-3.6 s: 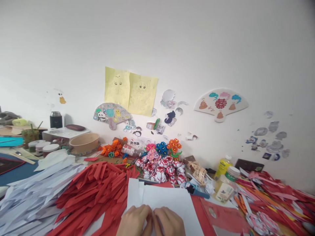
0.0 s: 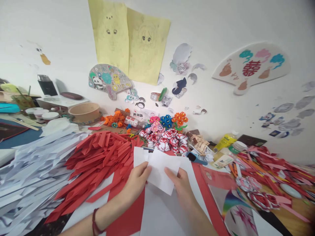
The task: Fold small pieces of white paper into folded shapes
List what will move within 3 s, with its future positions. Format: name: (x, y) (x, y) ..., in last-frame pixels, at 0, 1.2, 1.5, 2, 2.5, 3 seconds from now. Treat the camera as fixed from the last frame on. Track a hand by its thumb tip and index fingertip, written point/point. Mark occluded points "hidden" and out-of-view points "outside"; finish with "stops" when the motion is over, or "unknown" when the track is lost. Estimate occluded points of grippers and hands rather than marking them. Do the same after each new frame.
small white paper piece: (163, 170) (164, 173) (164, 173) (167, 172) (166, 170) (163, 164)
left hand: (153, 165)/(152, 174) (155, 171)/(148, 179) (155, 171)/(148, 179) (151, 174)/(166, 164) (157, 179)/(167, 171) (160, 152)/(162, 152)
right hand: (166, 167)/(163, 165) (165, 168)/(163, 167) (165, 168)/(163, 167) (171, 164)/(167, 166) (170, 177)/(171, 166) (180, 145)/(177, 134)

